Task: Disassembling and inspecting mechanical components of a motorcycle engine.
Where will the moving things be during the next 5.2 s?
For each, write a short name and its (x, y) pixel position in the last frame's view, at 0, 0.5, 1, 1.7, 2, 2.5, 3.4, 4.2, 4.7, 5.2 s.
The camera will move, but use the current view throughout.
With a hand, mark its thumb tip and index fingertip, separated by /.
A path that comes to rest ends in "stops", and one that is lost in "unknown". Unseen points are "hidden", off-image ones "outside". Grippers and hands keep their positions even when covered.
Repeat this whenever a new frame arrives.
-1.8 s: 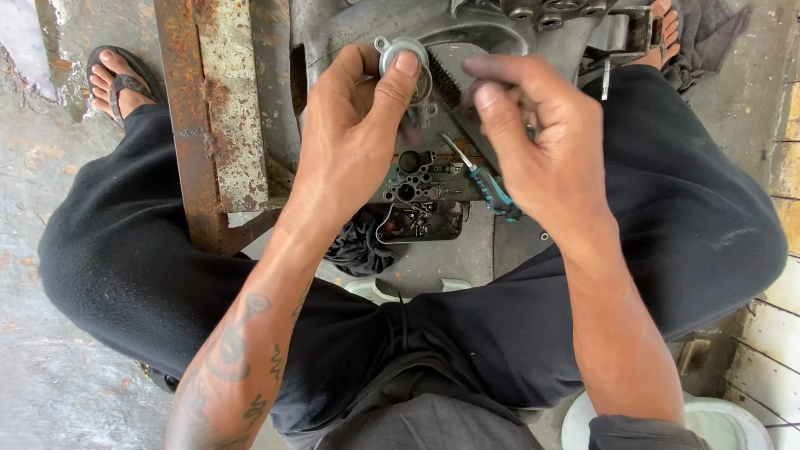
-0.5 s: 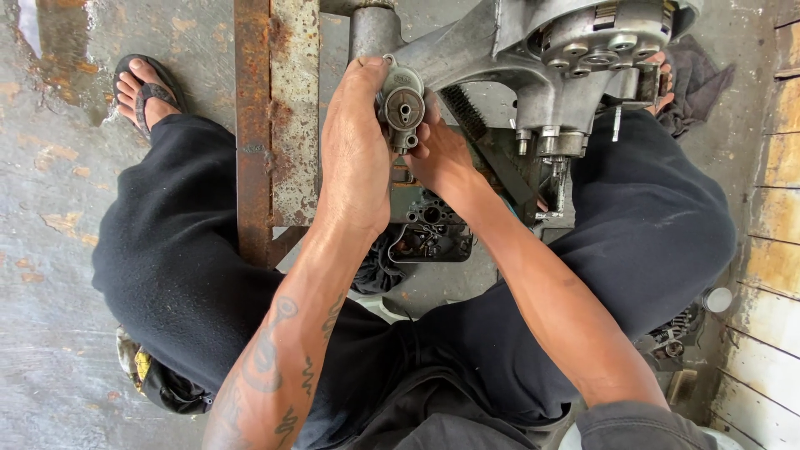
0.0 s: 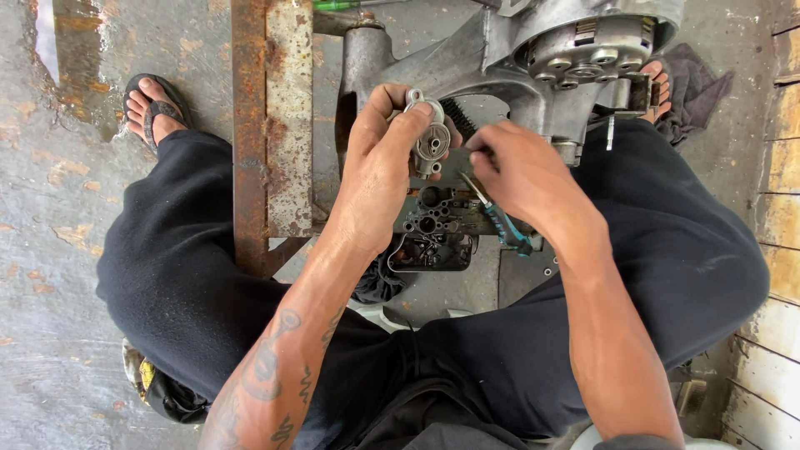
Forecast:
silver carburetor float bowl: (428, 134) (450, 139) (445, 133) (447, 137) (447, 140) (447, 140) (444, 131) (453, 136) (447, 128) (448, 135)
small folded piece of gray sandpaper: (459, 161) (503, 154) (485, 159) (495, 154) (495, 156) (493, 152) (489, 158) (485, 153) (483, 157) (467, 166)
left hand: (420, 109)/(428, 112) (447, 119)/(445, 123) (451, 125)/(444, 121) (455, 122)/(442, 121) (452, 121)/(441, 123) (453, 123)/(444, 125) (464, 132)/(447, 125) (479, 140)/(462, 129) (473, 122)/(457, 122) (457, 110)/(446, 116)
right hand: (478, 160)/(477, 156) (512, 163)/(511, 157) (486, 170)/(485, 154) (483, 165)/(485, 152) (486, 171)/(493, 150) (483, 168)/(491, 145) (476, 167)/(485, 160) (480, 165)/(486, 167) (494, 163)/(485, 163) (466, 176)/(477, 166)

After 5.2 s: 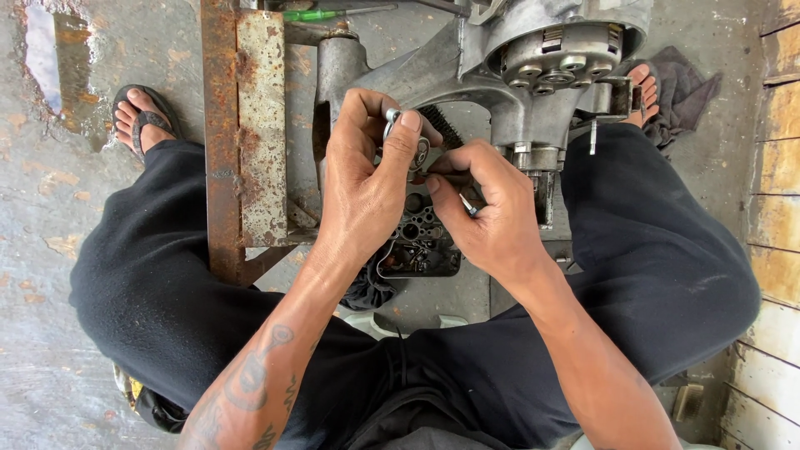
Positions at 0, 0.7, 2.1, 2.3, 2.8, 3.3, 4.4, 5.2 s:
silver carburetor float bowl: (408, 146) (408, 140) (428, 151) (431, 146) (428, 141) (431, 142) (415, 131) (421, 147)
small folded piece of gray sandpaper: (434, 176) (444, 180) (446, 152) stops
left hand: (414, 122)/(406, 128) (433, 136)/(414, 129) (413, 149)/(449, 132) (432, 149)/(450, 122) (430, 143)/(446, 111) (436, 144)/(448, 106) (421, 130)/(439, 97) (433, 145)/(448, 106)
right hand: (434, 186)/(443, 176) (430, 185)/(438, 181) (453, 167)/(455, 159) (451, 164)/(453, 154) (450, 164)/(449, 156) (449, 162)/(451, 154) (450, 162)/(450, 154) (445, 162)/(441, 151)

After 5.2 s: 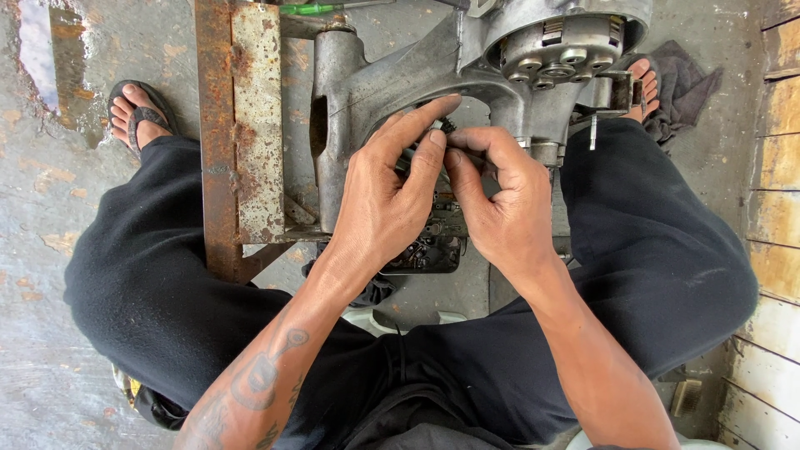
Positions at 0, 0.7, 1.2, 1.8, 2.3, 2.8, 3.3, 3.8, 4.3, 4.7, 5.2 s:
silver carburetor float bowl: (424, 143) (426, 142) (426, 143) (425, 144) (424, 141) (423, 138) (408, 132) (405, 130) (404, 132) stops
small folded piece of gray sandpaper: (451, 145) (453, 138) (452, 138) (452, 139) (451, 146) (450, 146) (437, 153) (438, 157) (439, 162) (441, 163) (447, 162)
left hand: (436, 141)/(451, 101) (440, 143)/(454, 110) (442, 142)/(451, 107) (443, 142)/(454, 113) (437, 139)/(451, 109) (436, 135)/(449, 106) (418, 126)/(435, 103) (415, 118)/(434, 99) (415, 120)/(435, 101) (419, 121)/(436, 106) (422, 125)/(437, 110)
right hand: (448, 158)/(444, 147) (457, 152)/(453, 139) (456, 155)/(453, 139) (454, 155)/(450, 142) (449, 158)/(445, 147) (451, 158)/(448, 144) (445, 167)/(438, 154) (444, 173)/(435, 150) stops

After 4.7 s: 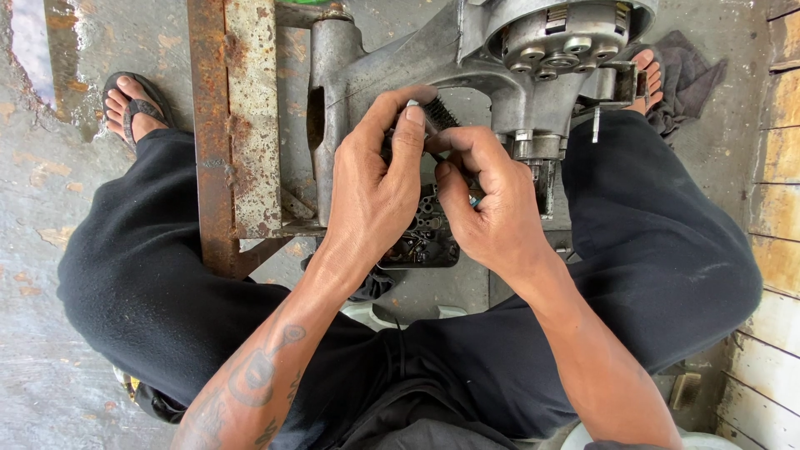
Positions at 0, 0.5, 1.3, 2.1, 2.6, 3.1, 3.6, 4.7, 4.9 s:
silver carburetor float bowl: (405, 127) (408, 130) (417, 135) (419, 140) (409, 131) (411, 132) (400, 126) (407, 124) (416, 124)
small folded piece of gray sandpaper: (440, 157) (446, 156) (443, 144) (490, 139) (485, 145) (456, 155) (452, 155) (448, 151) (449, 148)
right hand: (446, 173)/(436, 147) (444, 172)/(434, 149) (449, 154)/(451, 137) (475, 153)/(480, 124) (470, 163)/(473, 118) (445, 172)/(439, 138) (442, 175)/(442, 140) (447, 170)/(434, 126) (447, 167)/(445, 124)

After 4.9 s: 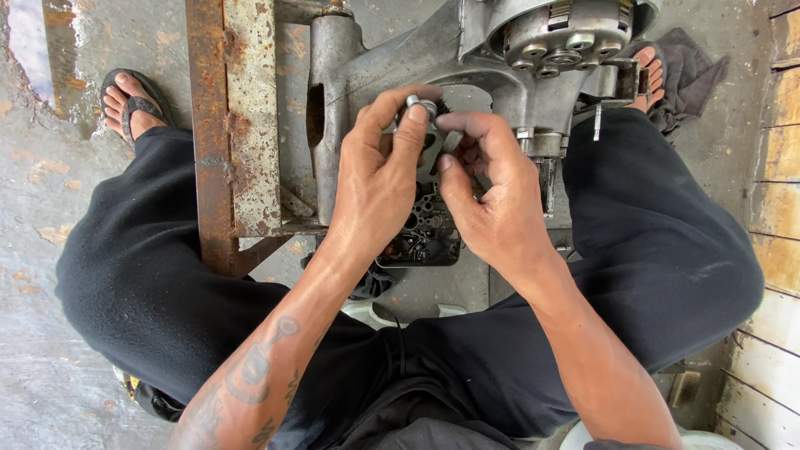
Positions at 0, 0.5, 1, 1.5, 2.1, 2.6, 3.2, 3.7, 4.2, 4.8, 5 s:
left hand: (422, 112)/(438, 94) (428, 122)/(438, 112) (443, 133)/(441, 118) (446, 138)/(442, 127) (435, 132)/(432, 122) (433, 123)/(436, 122) (436, 125)/(436, 124) (434, 122)/(440, 121) (421, 128)/(441, 119) (434, 133)/(436, 120) (434, 130)/(443, 120)
right hand: (445, 166)/(442, 122) (444, 164)/(457, 95) (435, 172)/(443, 104) (439, 168)/(444, 104) (436, 167)/(451, 106) (427, 155)/(443, 132) (429, 157)/(437, 154) stops

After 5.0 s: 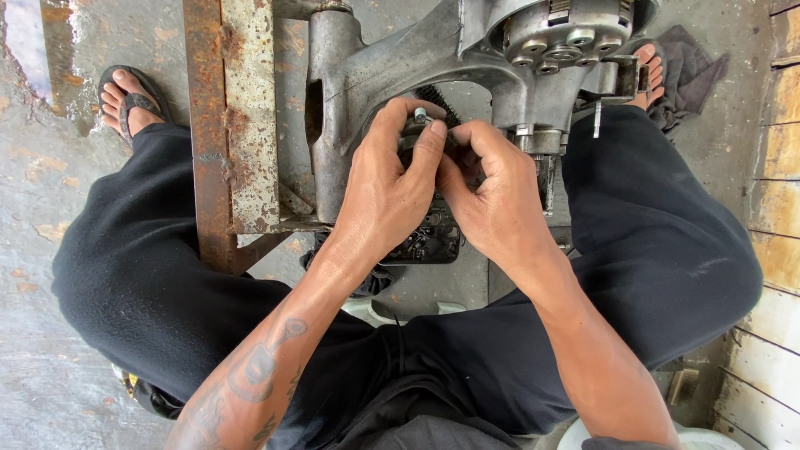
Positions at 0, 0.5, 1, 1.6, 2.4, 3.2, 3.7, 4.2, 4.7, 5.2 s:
silver carburetor float bowl: (415, 130) (415, 130) (418, 130) (427, 130) (413, 122) (398, 128) stops
small folded piece of gray sandpaper: (450, 144) (450, 144) (454, 130) (453, 124) (438, 136) (441, 132) hidden hidden hidden hidden
left hand: (434, 128)/(443, 118) (432, 127)/(441, 119) (428, 120)/(450, 120) (418, 120)/(444, 114) (410, 114)/(433, 108) (415, 120)/(425, 117) (423, 109)/(435, 131) (425, 108)/(433, 134) stops
right hand: (430, 152)/(434, 154) (431, 149)/(434, 154) (445, 137)/(445, 148) (459, 136)/(459, 128) (449, 143)/(440, 135) (454, 134)/(445, 129) (429, 153)/(425, 153) (425, 156)/(420, 156) (425, 162)/(419, 154) (421, 164)/(420, 156)

